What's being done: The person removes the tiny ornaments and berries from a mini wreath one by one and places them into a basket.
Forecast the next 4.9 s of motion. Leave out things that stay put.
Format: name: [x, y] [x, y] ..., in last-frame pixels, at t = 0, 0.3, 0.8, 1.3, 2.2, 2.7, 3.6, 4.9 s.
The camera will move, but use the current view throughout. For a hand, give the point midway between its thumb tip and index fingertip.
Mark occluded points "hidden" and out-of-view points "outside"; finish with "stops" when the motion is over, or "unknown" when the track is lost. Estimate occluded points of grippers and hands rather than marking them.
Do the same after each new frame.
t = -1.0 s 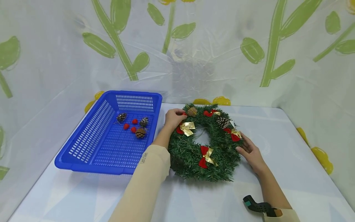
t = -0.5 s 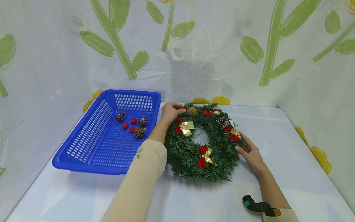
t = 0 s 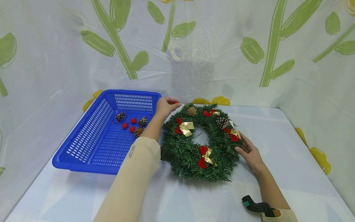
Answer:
small red berry: [176, 102] [177, 100] [175, 98] [165, 100] [135, 100] [122, 105] [115, 120] [115, 128]
left hand: [178, 103] [178, 101] [176, 99] [166, 101] [135, 101] [122, 106] [115, 120] [115, 123]

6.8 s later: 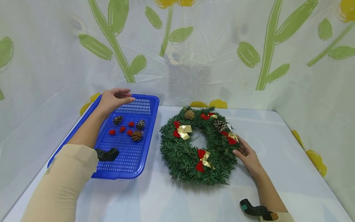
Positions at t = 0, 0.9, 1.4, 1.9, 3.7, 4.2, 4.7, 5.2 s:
left hand: [130, 95] [159, 92] [170, 90] [184, 90] [193, 114] [193, 113] [192, 111] [190, 110]

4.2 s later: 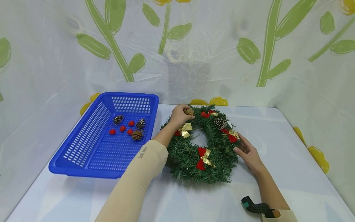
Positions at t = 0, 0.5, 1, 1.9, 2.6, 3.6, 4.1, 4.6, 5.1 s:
light brown pine cone: [189, 112] [189, 110] [188, 108] [186, 109] [179, 117] [161, 129] [147, 121] [137, 116] [127, 119]
left hand: [193, 112] [192, 110] [190, 108] [188, 110] [181, 118] [162, 130] [147, 122] [137, 117] [127, 120]

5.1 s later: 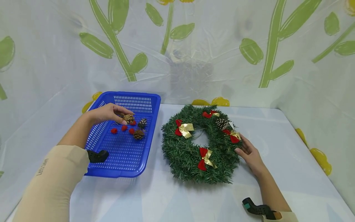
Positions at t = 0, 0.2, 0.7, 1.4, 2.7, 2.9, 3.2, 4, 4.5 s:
light brown pine cone: [129, 118] [130, 121] [126, 131] [123, 136] [124, 131] stops
left hand: [129, 120] [129, 122] [125, 132] [122, 138] [119, 118] [122, 116] [127, 109] [143, 98] [159, 97]

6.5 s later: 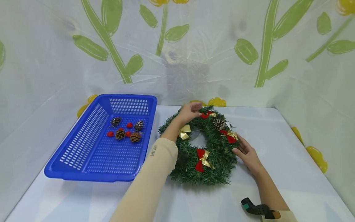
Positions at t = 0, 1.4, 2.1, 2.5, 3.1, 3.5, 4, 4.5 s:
small red berry: [202, 115] [200, 116] [199, 114] [197, 109] [191, 100] [186, 95] [178, 91] [166, 86]
left hand: [201, 108] [202, 118] [201, 114] [198, 109] [194, 101] [189, 96] [181, 92] [170, 87]

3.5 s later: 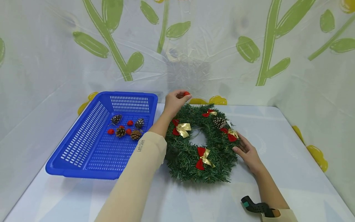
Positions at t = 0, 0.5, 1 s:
small red berry: [186, 94] [179, 89] [167, 85]
left hand: [189, 94] [181, 90] [170, 85]

